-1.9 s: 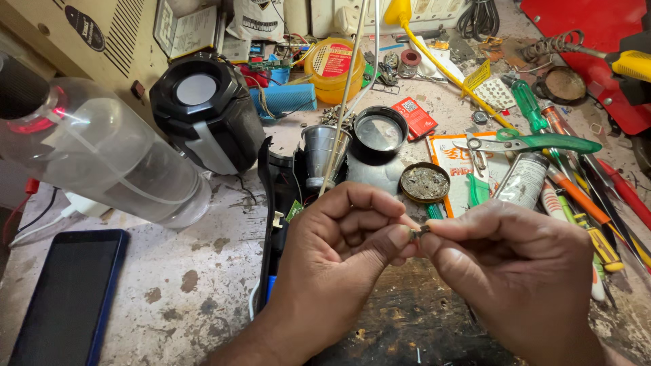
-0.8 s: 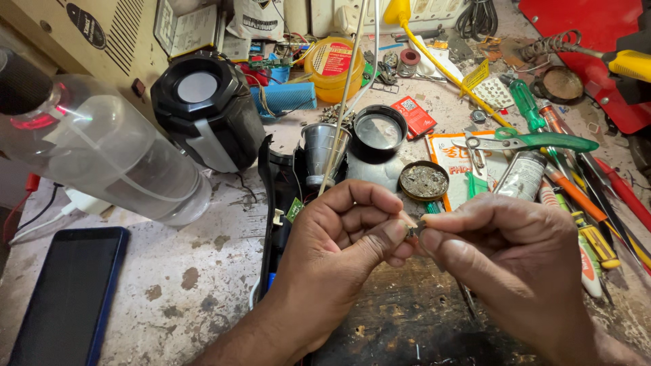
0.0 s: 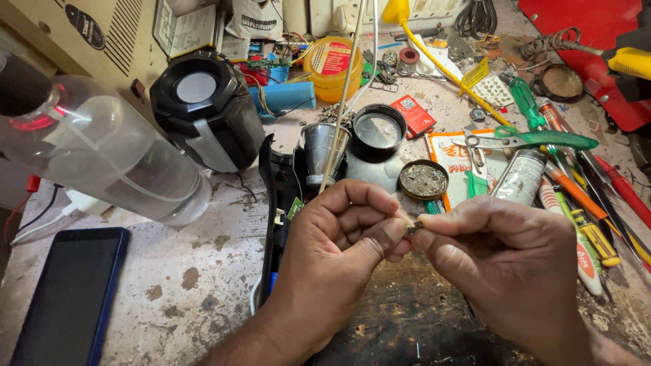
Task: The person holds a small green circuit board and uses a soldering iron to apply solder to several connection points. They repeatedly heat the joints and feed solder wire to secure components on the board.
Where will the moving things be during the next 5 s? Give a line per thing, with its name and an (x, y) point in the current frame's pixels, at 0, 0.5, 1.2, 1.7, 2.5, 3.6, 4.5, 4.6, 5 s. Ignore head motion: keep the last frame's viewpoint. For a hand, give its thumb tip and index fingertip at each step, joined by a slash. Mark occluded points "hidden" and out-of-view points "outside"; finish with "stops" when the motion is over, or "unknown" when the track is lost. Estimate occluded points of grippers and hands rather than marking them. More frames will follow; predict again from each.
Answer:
left hand: (400, 224)/(393, 212) (398, 220)/(394, 211) (398, 222)/(392, 212) (397, 220)/(392, 213) (396, 221)/(394, 206) (395, 220)/(388, 207) (393, 220)/(382, 205) stops

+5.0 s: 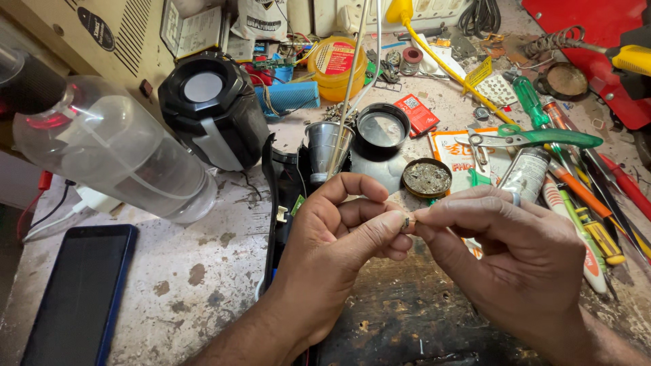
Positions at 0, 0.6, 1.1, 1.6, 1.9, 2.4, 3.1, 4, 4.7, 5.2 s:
left hand: (395, 213)/(385, 198) (396, 214)/(386, 199) (397, 220)/(381, 204) (401, 222)/(388, 208) (399, 219)/(395, 204) (405, 221)/(397, 203) (403, 221)/(388, 203) (400, 219)/(375, 212) (403, 219)/(366, 221) (402, 218)/(366, 219)
right hand: (429, 229)/(431, 213) (425, 232)/(429, 215) (429, 236)/(426, 222) (438, 241)/(423, 226) (438, 233)/(430, 217) (440, 240)/(432, 217) (439, 236)/(435, 217) (438, 231)/(432, 213) (435, 235)/(429, 217) (436, 230)/(433, 212)

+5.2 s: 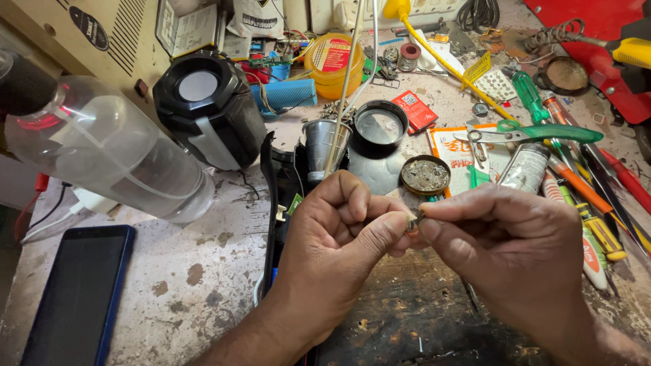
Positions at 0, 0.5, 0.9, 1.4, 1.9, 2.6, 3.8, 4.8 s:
left hand: (398, 218)/(362, 219) (397, 219)/(359, 222) (396, 219)/(357, 219) (395, 218)/(357, 218) (394, 218)/(359, 218) (391, 214)/(380, 210) stops

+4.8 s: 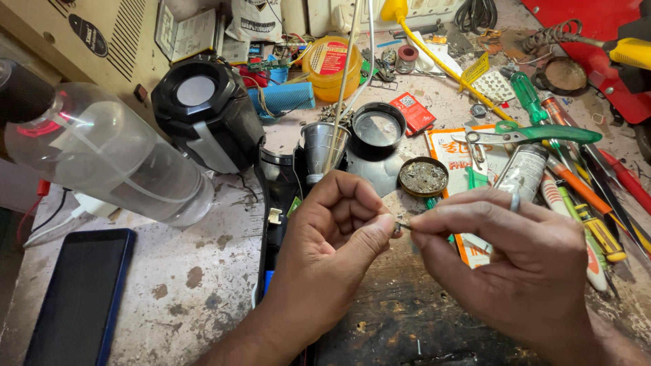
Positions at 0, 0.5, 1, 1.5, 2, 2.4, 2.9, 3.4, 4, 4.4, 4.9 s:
small metal connector component: (398, 227) (399, 229) (398, 224) (400, 222) (400, 231) (406, 218) (411, 223) (417, 226) (417, 228) (414, 231) (408, 232)
left hand: (392, 223)/(377, 208) (393, 225)/(380, 211) (391, 223)/(367, 213) (395, 228)/(370, 218) (395, 229)/(373, 215) (397, 226)/(391, 205) (402, 234)/(403, 217) (403, 242)/(405, 228) (404, 245)/(405, 230) (395, 242)/(402, 228) (400, 243)/(395, 189)
right hand: (424, 231)/(428, 216) (432, 220)/(432, 189) (417, 222)/(421, 204) (422, 227)/(426, 217) (427, 225)/(428, 215) (438, 205)/(433, 176) (426, 233)/(424, 216) (429, 230)/(422, 215) (433, 235)/(416, 218) (440, 224)/(424, 204) (436, 228)/(428, 190)

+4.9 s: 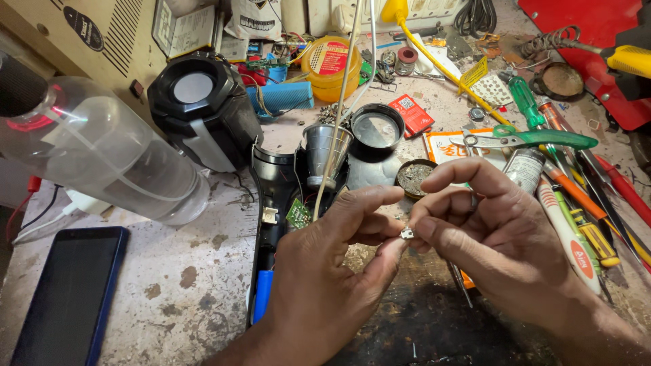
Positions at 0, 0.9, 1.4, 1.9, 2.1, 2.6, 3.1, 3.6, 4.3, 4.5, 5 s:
small metal connector component: (407, 234) (400, 225) hidden hidden hidden hidden (382, 222) (391, 216) (353, 238) stops
small green circuit board: (299, 213) (299, 213) (299, 213) (299, 213) (296, 208) (321, 200) (363, 211) (357, 215) (356, 220) (356, 219) (360, 224)
opened black flashlight with reflector: (299, 205) (299, 205) (299, 205) (299, 205) (299, 205) (320, 276) (334, 275) (329, 278) stops
left hand: (399, 245)/(395, 190) (394, 230)/(390, 234) (387, 227)/(393, 197) (282, 156)/(283, 145) (323, 230)/(280, 210) (322, 192)/(330, 186) (350, 232)/(366, 191) (346, 229)/(347, 205) (340, 229)/(355, 205) (340, 229)/(358, 208) (341, 230)/(361, 211)
right hand: (435, 230)/(427, 192) (415, 241)/(406, 219) (521, 169)/(513, 159) (524, 146)/(517, 128) (494, 160)/(485, 148) (410, 232)/(397, 220) (397, 227)/(381, 211) (406, 231)/(393, 205) (371, 248)/(361, 223) (371, 249)/(365, 223) (370, 256)/(371, 238)

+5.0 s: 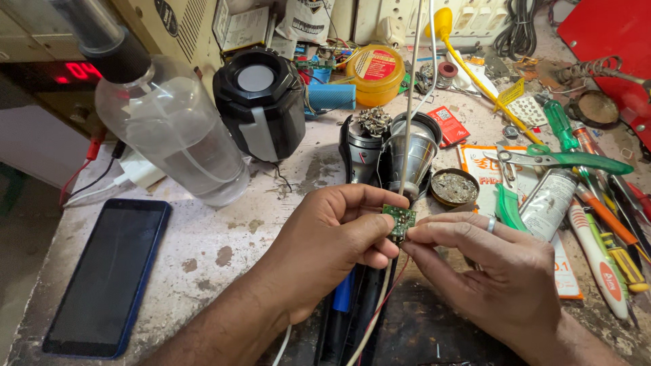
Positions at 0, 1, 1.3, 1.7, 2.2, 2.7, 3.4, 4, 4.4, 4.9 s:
small metal connector component: (400, 233) (411, 219) (411, 209) (408, 210) (404, 211) (399, 211) (397, 216) (409, 215) (410, 217) (407, 223)
small green circuit board: (399, 222) (402, 218) (405, 210) (388, 203) (391, 206) (391, 210) (393, 215) (405, 215) (400, 217) (397, 219)
left hand: (390, 221)/(406, 207) (398, 241)/(411, 213) (401, 227)/(416, 192) (389, 213)/(392, 194) (394, 219)/(391, 200) (391, 223)/(389, 205) (388, 223)/(391, 210) (396, 222)/(394, 213) (393, 229)/(395, 209) (396, 238)/(398, 192)
right hand: (415, 249)/(418, 232) (426, 230)/(432, 217) (423, 218)/(422, 204) (414, 204)/(400, 202) (413, 209)/(403, 205) (415, 219)/(412, 206) (407, 230)/(411, 216) (409, 242)/(409, 203) (423, 246)/(423, 205) (422, 245)/(413, 226)

